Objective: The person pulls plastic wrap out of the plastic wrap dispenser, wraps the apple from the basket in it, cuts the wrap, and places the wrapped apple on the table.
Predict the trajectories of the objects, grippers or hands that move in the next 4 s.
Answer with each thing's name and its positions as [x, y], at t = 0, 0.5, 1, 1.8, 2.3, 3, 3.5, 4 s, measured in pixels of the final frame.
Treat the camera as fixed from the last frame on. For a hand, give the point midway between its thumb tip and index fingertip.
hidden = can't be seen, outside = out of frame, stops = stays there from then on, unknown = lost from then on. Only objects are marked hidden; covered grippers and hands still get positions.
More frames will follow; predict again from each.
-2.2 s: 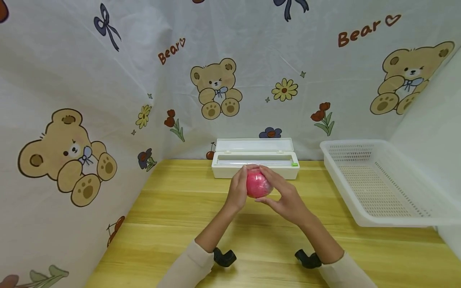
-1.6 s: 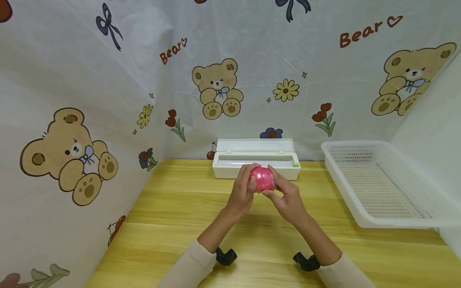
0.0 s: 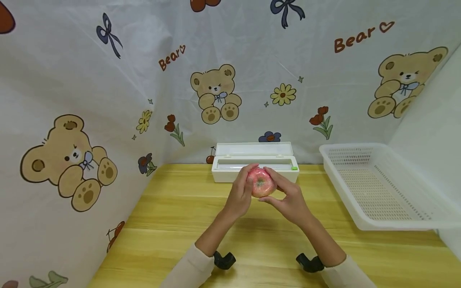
red apple in plastic wrap: [262, 182] [262, 185] [259, 182] [264, 183] [263, 186] [261, 187] [259, 191] [259, 196]
left hand: [259, 172] [260, 174] [257, 171] [261, 173] [265, 184] [261, 186] [259, 190] [258, 195]
right hand: [267, 186] [265, 188] [267, 179] [265, 186] [267, 188] [271, 187] [270, 190] [267, 197]

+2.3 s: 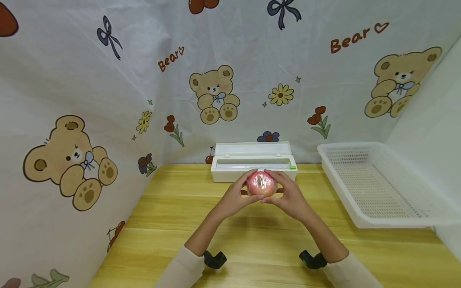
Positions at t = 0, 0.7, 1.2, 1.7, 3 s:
red apple in plastic wrap: [261, 185] [259, 186] [258, 190] [258, 195] [257, 201]
left hand: [264, 183] [259, 184] [257, 189] [257, 194] [256, 198]
right hand: [265, 187] [269, 185] [268, 189] [265, 196] [266, 200]

